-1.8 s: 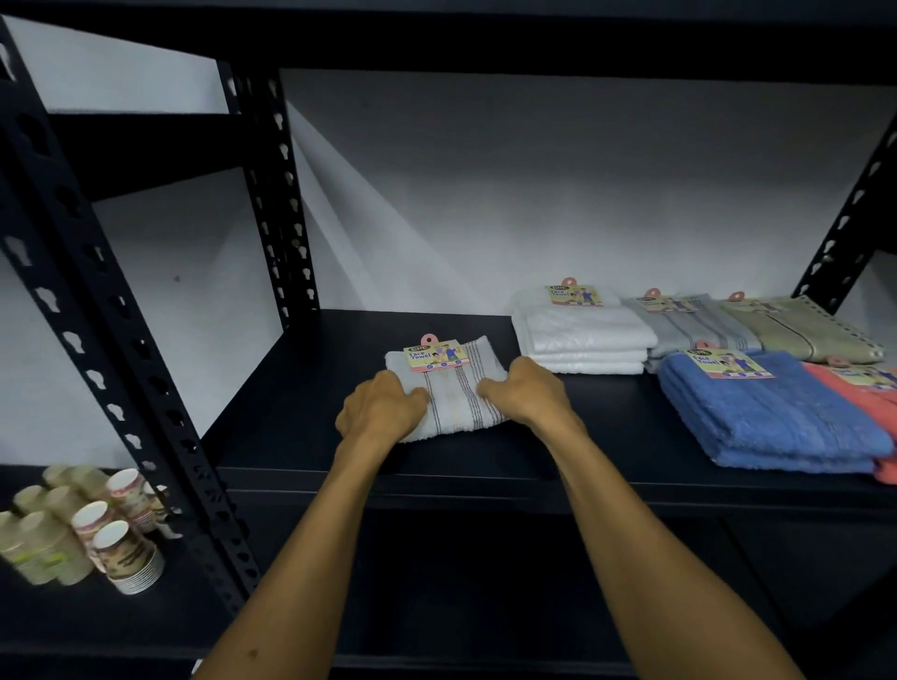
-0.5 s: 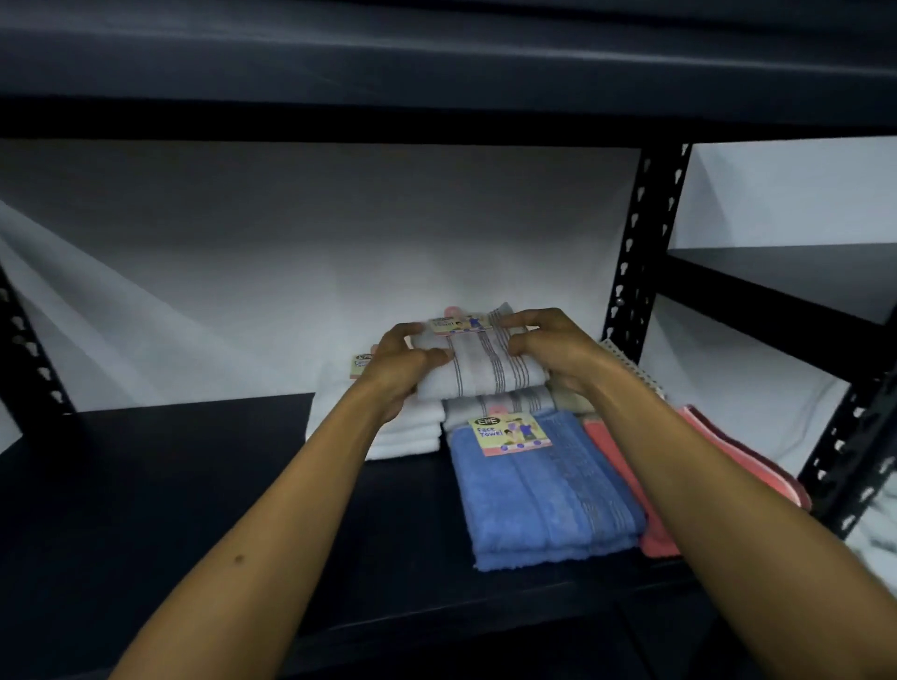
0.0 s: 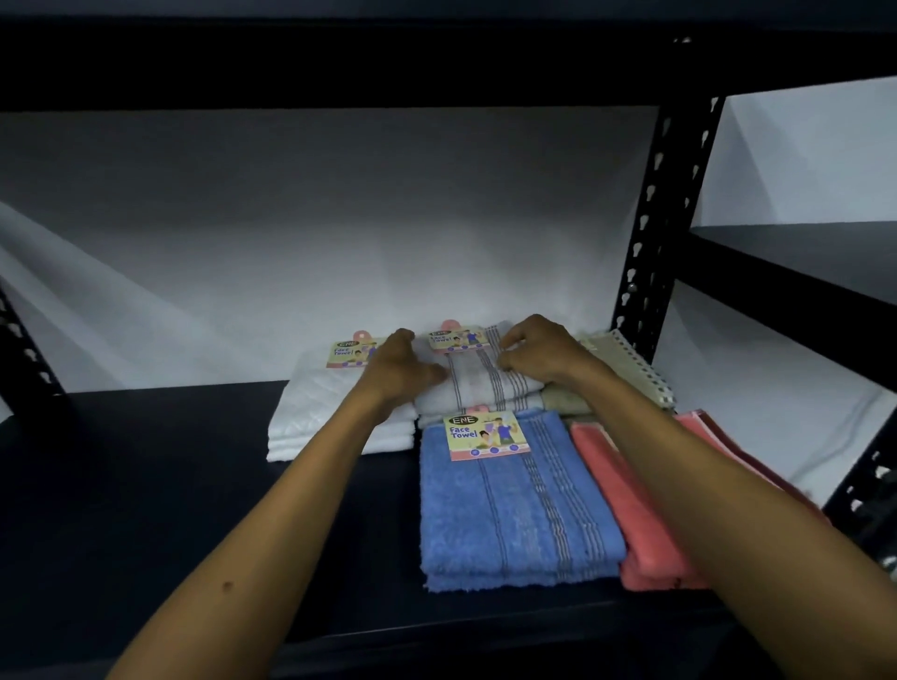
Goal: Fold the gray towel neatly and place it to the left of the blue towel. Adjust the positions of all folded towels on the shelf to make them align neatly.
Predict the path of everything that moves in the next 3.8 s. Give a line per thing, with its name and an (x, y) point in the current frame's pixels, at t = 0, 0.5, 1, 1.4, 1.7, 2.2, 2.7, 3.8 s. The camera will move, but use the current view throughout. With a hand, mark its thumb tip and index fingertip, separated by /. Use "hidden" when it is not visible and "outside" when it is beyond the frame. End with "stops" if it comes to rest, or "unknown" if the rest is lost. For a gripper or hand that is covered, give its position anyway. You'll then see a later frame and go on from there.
blue towel stack: (513, 496) (513, 496) (514, 505) (511, 505) (504, 501) (328, 536) (102, 502) (71, 455)
left hand: (446, 365)/(415, 332) (435, 396)/(406, 354) (486, 496)/(455, 433) (479, 491)/(454, 432) (477, 498)/(480, 463) (260, 545)/(283, 500) outside outside
right hand: (500, 359)/(510, 351) (514, 371)/(513, 341) (514, 468)/(503, 442) (517, 469)/(505, 447) (513, 467)/(502, 448) (320, 533)/(331, 492) (74, 503)/(89, 480) outside/(15, 434)

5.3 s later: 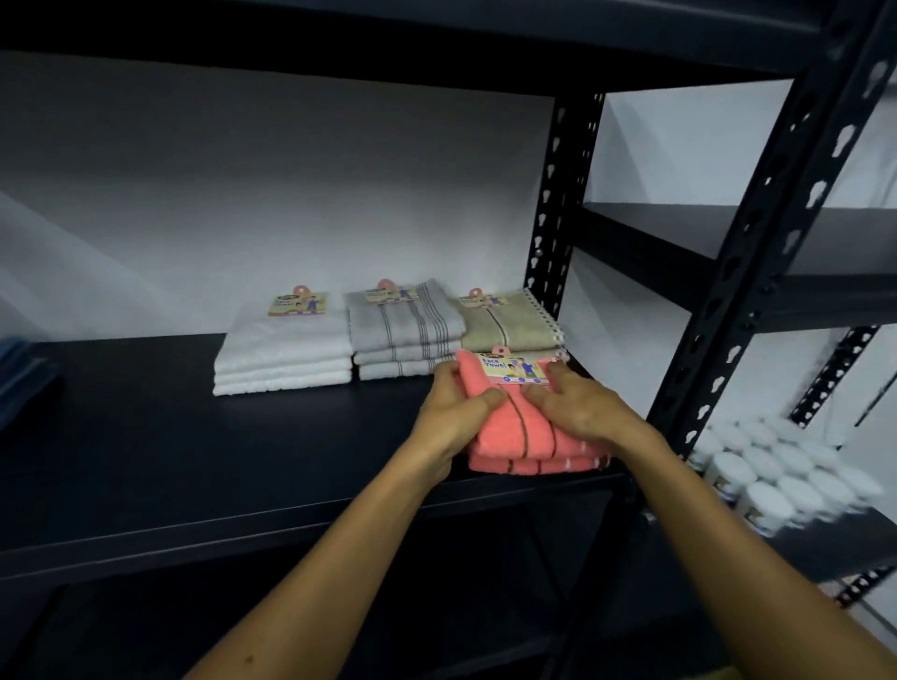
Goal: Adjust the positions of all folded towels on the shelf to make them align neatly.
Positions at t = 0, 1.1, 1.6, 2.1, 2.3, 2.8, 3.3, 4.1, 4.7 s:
gray striped towel stack: (406, 359) (406, 359) (406, 359) (406, 359) (406, 359) (406, 359) (406, 359) (388, 363) (383, 374)
blue towel stack: (20, 376) (20, 376) (20, 376) outside outside outside stops
coral striped towel stack: (524, 414) (122, 394) (75, 382) (74, 379) (61, 379) (52, 386) stops
white towel stack: (286, 345) (286, 345) (286, 345) (286, 345) (286, 345) (270, 339) (225, 356) (207, 372) (207, 372)
left hand: (502, 391)/(476, 367) (64, 370)/(62, 341) outside outside outside (128, 350)/(141, 325) (131, 355)/(145, 333) (280, 331)/(280, 312) (287, 346)/(287, 326)
right hand: (524, 381)/(542, 364) (121, 389)/(155, 357) (58, 384)/(107, 354) (60, 440)/(30, 394) (45, 439)/(20, 394) (265, 392)/(252, 339) (224, 402)/(203, 372) (371, 381)/(370, 329) (398, 380)/(366, 340)

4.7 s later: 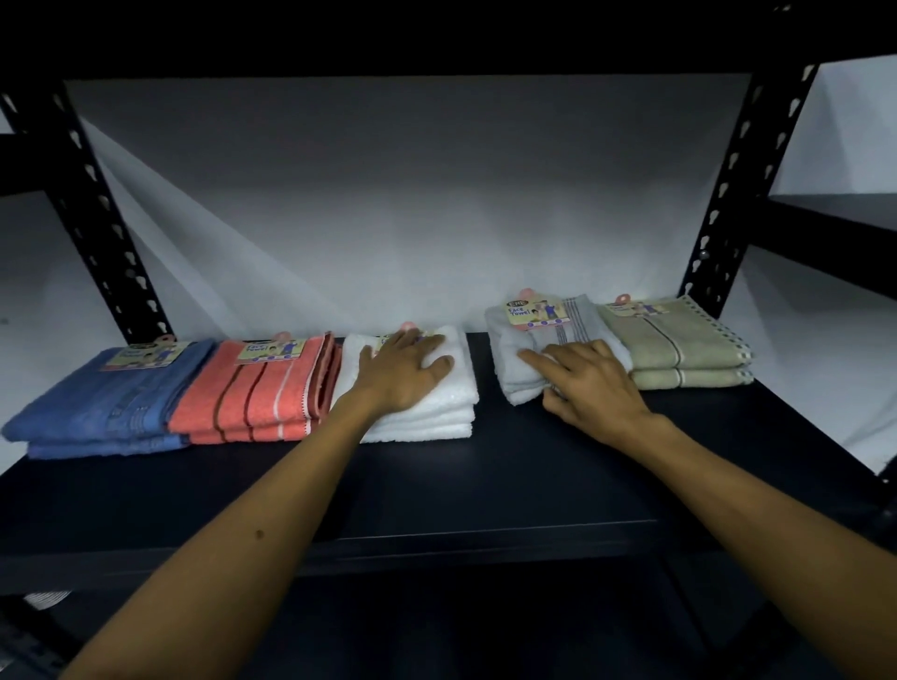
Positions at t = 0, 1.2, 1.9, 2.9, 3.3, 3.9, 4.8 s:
gray striped towel: (555, 336) (532, 362) (533, 364) (536, 364) (553, 367) stops
gray striped towel stack: (540, 388) (538, 414) (536, 415) (528, 420) (550, 418) stops
olive green towel stack: (674, 344) (674, 344) (674, 344) (674, 344) (663, 343) (651, 365) (662, 375)
left hand: (447, 356)/(441, 334) (460, 366)/(460, 333) (513, 397)/(511, 349) (495, 410)/(507, 378) (566, 333)/(529, 361) (597, 370)/(568, 332) (587, 424)/(587, 336)
right hand: (558, 396)/(528, 353) (510, 345)/(518, 317) (552, 357)/(565, 316) (556, 427)/(559, 411) (651, 380)/(650, 329) (659, 408)/(644, 382) (660, 365)/(672, 331)

